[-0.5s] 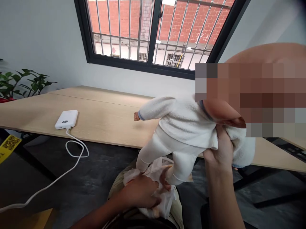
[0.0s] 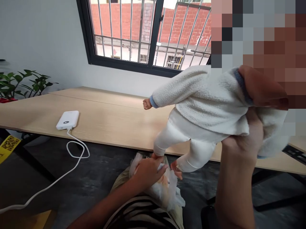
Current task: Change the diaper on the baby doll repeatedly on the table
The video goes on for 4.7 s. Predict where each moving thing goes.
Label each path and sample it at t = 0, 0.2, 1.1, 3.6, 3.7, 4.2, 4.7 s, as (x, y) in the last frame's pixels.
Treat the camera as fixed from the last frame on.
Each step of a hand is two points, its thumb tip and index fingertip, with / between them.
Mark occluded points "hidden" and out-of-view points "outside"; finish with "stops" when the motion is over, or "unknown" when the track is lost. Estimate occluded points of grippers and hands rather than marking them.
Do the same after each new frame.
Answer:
baby doll in white clothes: (213, 108) (237, 100) (181, 108) (155, 115) stops
left hand: (165, 166)/(161, 164) (172, 162)/(168, 160) (170, 96)/(169, 102) unknown
right hand: (242, 100)/(261, 104) (286, 93)/outside (202, 94)/(200, 92) (164, 112)/(164, 114) (165, 111)/(164, 117) (167, 112)/(165, 120) (169, 113)/(166, 116)

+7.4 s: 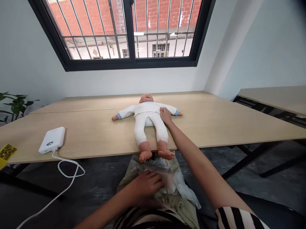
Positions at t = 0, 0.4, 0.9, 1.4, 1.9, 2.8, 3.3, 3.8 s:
white diaper with orange print: (168, 181) (169, 175) (167, 174) (171, 177) (174, 182) (166, 184) (162, 188) (168, 186)
left hand: (164, 209)/(161, 191) (160, 191)/(165, 174) (161, 181)/(160, 181) (164, 187)/(163, 186) (166, 189)/(164, 187) (168, 204)/(164, 201) (153, 177)/(148, 172) (162, 193)/(160, 175)
right hand: (161, 107)/(159, 112) (160, 107)/(159, 112) (161, 107)/(159, 112) (161, 107)/(159, 111) (160, 106)/(159, 111) (159, 108)/(159, 111) (161, 109)/(160, 112) (178, 170)/(179, 168)

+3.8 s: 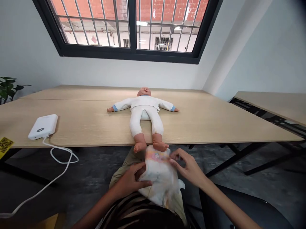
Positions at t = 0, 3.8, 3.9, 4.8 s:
white diaper with orange print: (160, 177) (165, 162) (165, 160) (165, 146)
right hand: (171, 163)/(171, 161) (169, 144)/(168, 142) unknown

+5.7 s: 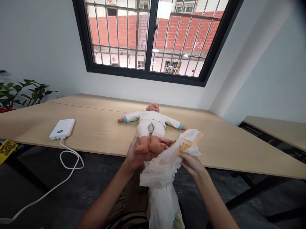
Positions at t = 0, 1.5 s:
baby doll in white clothes: (152, 120) (155, 114)
white diaper with orange print: (165, 169) (148, 146)
left hand: (142, 132)/(159, 136) (151, 94)/(158, 101)
right hand: (173, 150)/(170, 146) (161, 124)/(167, 121)

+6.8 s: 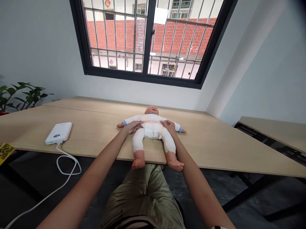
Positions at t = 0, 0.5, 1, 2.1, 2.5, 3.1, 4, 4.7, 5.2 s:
left hand: (145, 122)/(143, 125) (145, 121)/(143, 124) (142, 115)/(142, 124) (164, 143)/(174, 140) (162, 121)/(161, 115) (159, 116)/(158, 114) unknown

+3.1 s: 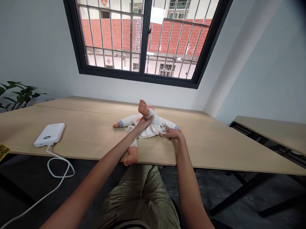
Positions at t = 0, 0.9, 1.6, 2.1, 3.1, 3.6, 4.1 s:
right hand: (161, 137)/(163, 134) (168, 123)/(171, 119) (165, 123)/(168, 116) (164, 123)/(167, 117) (167, 121)/(170, 116) (161, 121)/(166, 115) (153, 122)/(156, 116)

